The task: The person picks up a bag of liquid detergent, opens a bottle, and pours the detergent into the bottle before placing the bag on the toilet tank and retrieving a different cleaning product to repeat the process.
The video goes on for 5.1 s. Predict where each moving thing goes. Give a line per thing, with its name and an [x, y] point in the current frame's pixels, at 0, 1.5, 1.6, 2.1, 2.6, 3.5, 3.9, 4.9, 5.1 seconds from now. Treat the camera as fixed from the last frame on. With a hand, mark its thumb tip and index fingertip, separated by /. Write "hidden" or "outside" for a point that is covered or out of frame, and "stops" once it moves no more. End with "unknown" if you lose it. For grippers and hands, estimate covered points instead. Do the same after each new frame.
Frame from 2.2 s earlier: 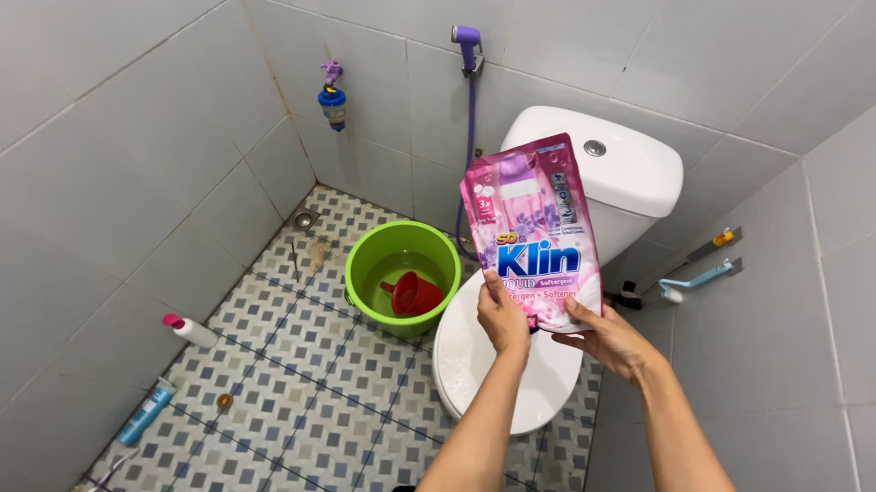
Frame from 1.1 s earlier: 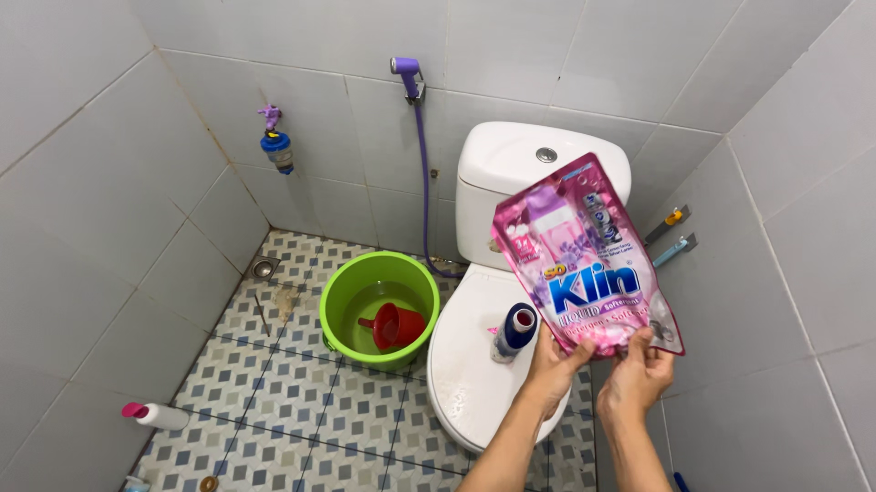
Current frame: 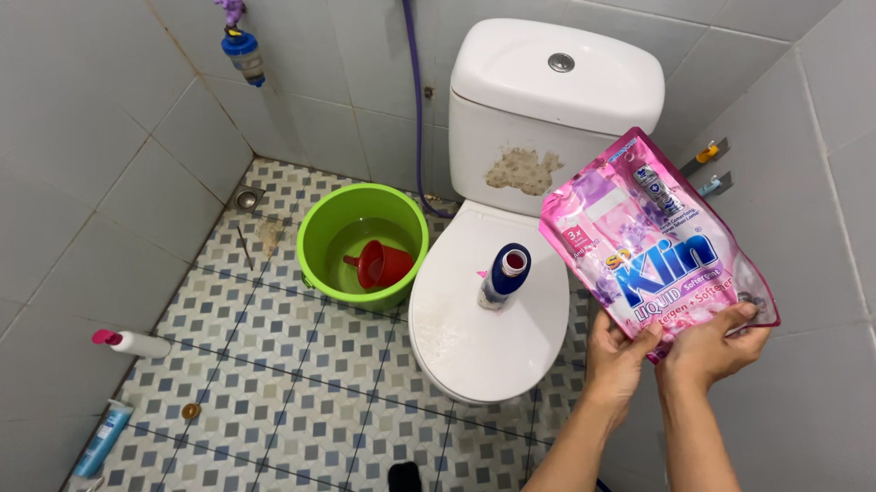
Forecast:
pink So Klin detergent pouch: [654, 246] [685, 312] [684, 309] [687, 307] [684, 306] [673, 304] [670, 302] stops
left hand: [659, 326]/[632, 302] [719, 387]/[658, 342] [724, 386]/[660, 342] [726, 376]/[699, 350] [703, 362]/[696, 349] [661, 351]/[679, 347] [662, 351]/[682, 344] [667, 342]/[687, 340] [667, 342]/[685, 339]
right hand: [751, 305]/[734, 306] [712, 324]/[696, 312] [707, 317]/[695, 309] [712, 317]/[696, 303] [708, 313]/[697, 309] [696, 304]/[682, 292] [693, 301]/[677, 287] [686, 289]/[671, 268] [689, 288]/[673, 265]

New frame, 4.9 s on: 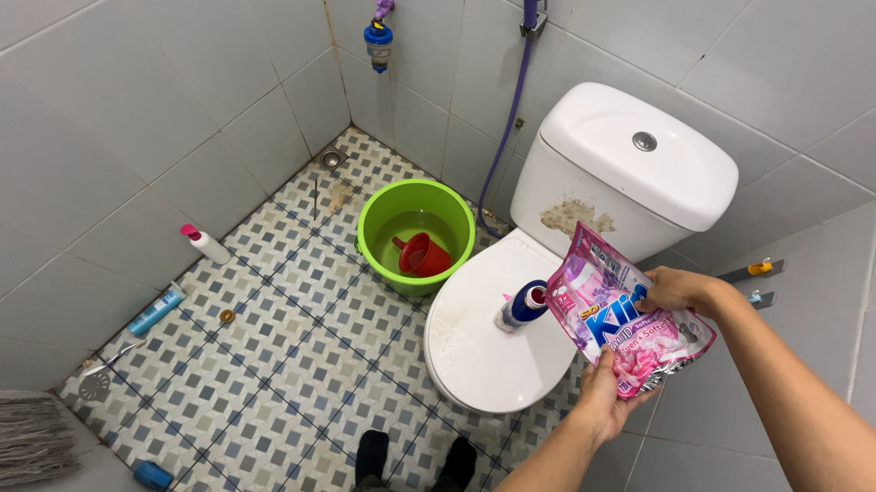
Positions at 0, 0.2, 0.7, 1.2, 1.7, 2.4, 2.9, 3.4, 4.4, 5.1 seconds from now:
left hand: [604, 345]/[623, 353] [604, 346]/[621, 352] [604, 348]/[622, 352] [603, 349]/[623, 351] [604, 348]/[623, 350] [605, 338]/[621, 341] [584, 323]/[596, 323] [590, 316]/[596, 312] [574, 313]/[579, 311] [572, 317]/[582, 314]
right hand: [634, 309]/[632, 293] [638, 309]/[635, 291] [635, 310]/[644, 284] [633, 309]/[630, 288] [621, 309]/[625, 288] [624, 314]/[631, 296] [629, 324]/[637, 307] [614, 297]/[636, 245] [564, 301]/[558, 261] [572, 309]/[566, 261]

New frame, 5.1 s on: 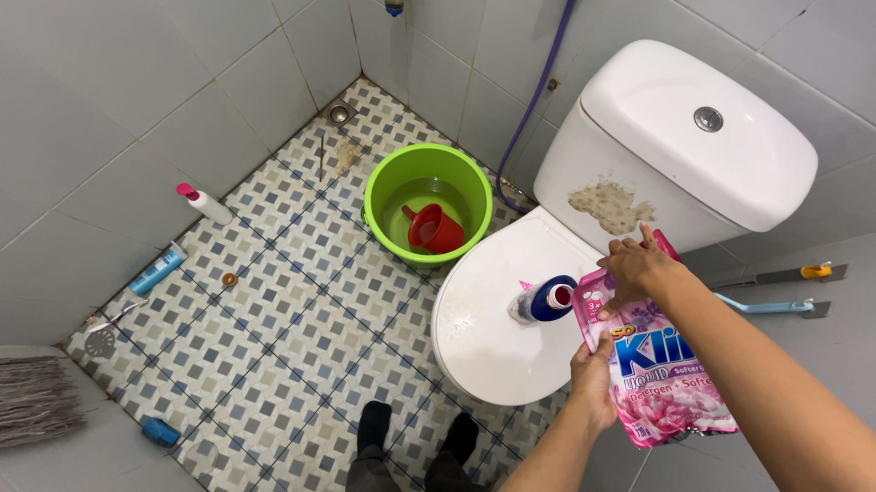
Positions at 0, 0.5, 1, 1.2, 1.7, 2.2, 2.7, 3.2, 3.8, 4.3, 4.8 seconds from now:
pink So Klin detergent pouch: [647, 343] [646, 342] [646, 339] [647, 339] [650, 346] [649, 350] [648, 353] [648, 356] [652, 367] stops
left hand: [605, 332]/[616, 328] [602, 324]/[621, 327] [603, 310]/[612, 311] [605, 313]/[612, 312] [600, 326]/[615, 328] [594, 329]/[613, 339] [596, 329]/[626, 335] [605, 330]/[620, 336] [601, 327]/[607, 336] [591, 325]/[608, 334] [586, 325]/[600, 335]
right hand: [605, 323]/[600, 262] [605, 322]/[595, 262] [604, 313]/[594, 257] [605, 315]/[595, 257] [604, 322]/[604, 270] [596, 315]/[602, 275] [595, 310]/[605, 282] [597, 308]/[600, 280] [604, 308]/[599, 279] [602, 306]/[598, 283] [593, 306]/[596, 288]

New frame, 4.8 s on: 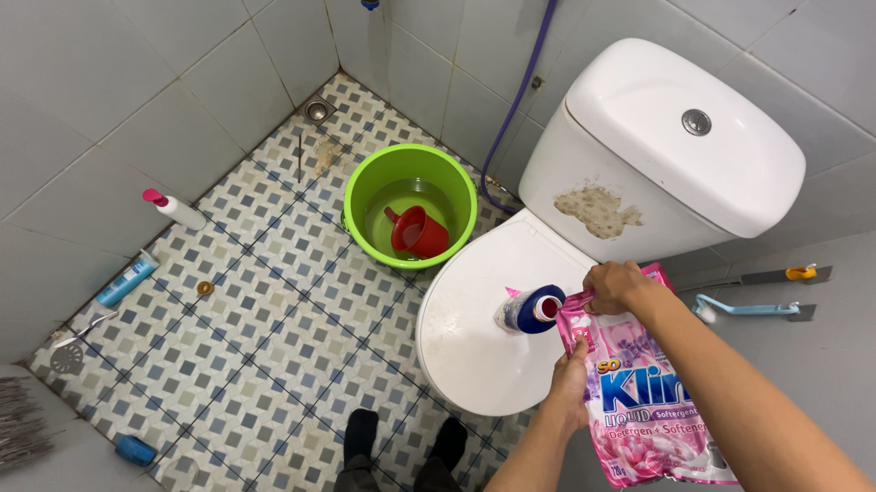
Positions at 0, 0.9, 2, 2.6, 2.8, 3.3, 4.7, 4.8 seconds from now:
pink So Klin detergent pouch: [641, 377] [638, 377] [641, 392] [640, 393] [635, 392] [630, 395] [535, 231] [534, 211]
left hand: [580, 334]/[594, 343] [583, 336]/[593, 335] [580, 331]/[592, 334] [577, 333]/[590, 336] [575, 335]/[586, 335] [576, 339]/[588, 344] [429, 279]/[454, 269] [423, 273]/[444, 260]
right hand: [587, 314]/[590, 295] [575, 324]/[585, 294] [584, 324]/[586, 297] [582, 325]/[587, 302] [577, 325]/[583, 308] [573, 326]/[587, 316] [651, 347]/[778, 302] [525, 402]/[661, 337]

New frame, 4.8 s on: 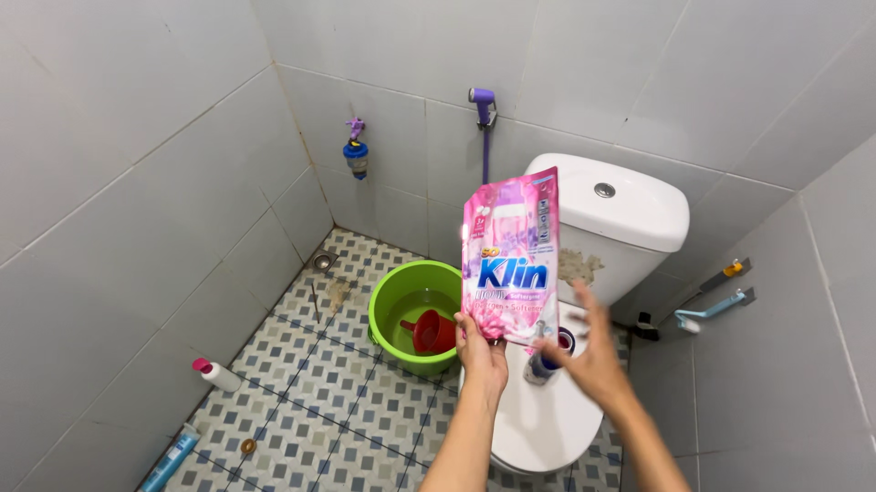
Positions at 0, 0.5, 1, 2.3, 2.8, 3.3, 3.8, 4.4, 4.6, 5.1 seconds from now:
pink So Klin detergent pouch: [512, 257] [519, 249] [526, 257] [588, 308] [580, 331] [580, 329] [602, 350] [610, 372] [616, 373] [620, 405]
left hand: [458, 314]/[467, 307] [461, 308]/[476, 296] [489, 326]/[505, 321] [559, 385]/[556, 370] [550, 390]/[551, 374] [548, 392]/[550, 375] [565, 395]/[566, 378] [574, 405]/[571, 388] [578, 403]/[577, 390] [591, 425]/[592, 395]
right hand: [540, 337]/[589, 278] [520, 349]/[543, 305] [546, 368]/[557, 362] [585, 402]/[581, 371] [597, 389]/[587, 384] [602, 411]/[598, 387] [625, 403]/[618, 383] [629, 413]/[619, 398] [633, 415]/[620, 397] [641, 414]/[627, 396]

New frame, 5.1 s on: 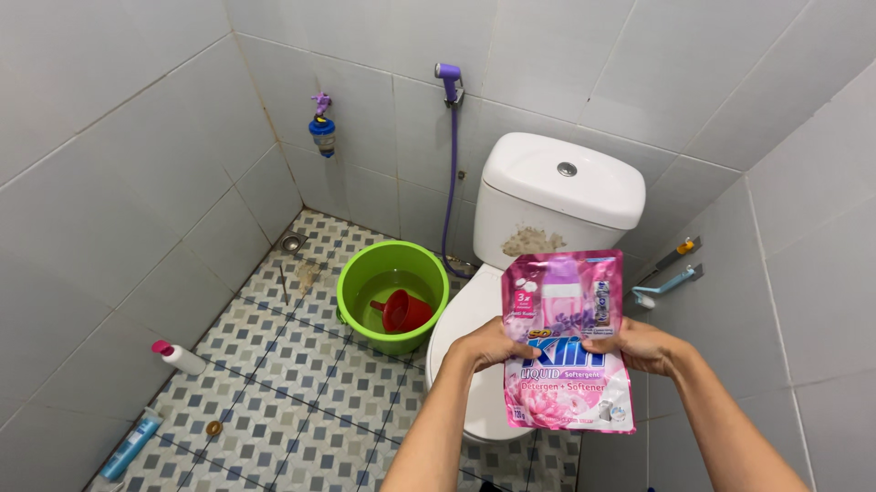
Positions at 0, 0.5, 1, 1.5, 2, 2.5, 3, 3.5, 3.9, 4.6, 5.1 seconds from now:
pink So Klin detergent pouch: [565, 340] [571, 321] [570, 333] [586, 336] [574, 326] [571, 323] [574, 325] [574, 324] [579, 321] stops
left hand: [538, 358]/[542, 334] [546, 333]/[546, 314] [551, 329]/[552, 320] [569, 332]/[569, 326] [560, 314]/[559, 314] [552, 303]/[556, 315] [546, 299]/[544, 327] [543, 299]/[552, 323] [547, 299]/[563, 315] [545, 296]/[558, 317] [546, 293]/[553, 297]
right hand: [583, 346]/[573, 333] [590, 320]/[583, 317] [592, 301]/[601, 275] [582, 294]/[563, 247] [567, 293]/[569, 293] [563, 292]/[564, 294] [554, 286]/[563, 292] [552, 288]/[560, 292] [553, 284]/[561, 288] [550, 282]/[560, 276] [546, 281]/[559, 281]

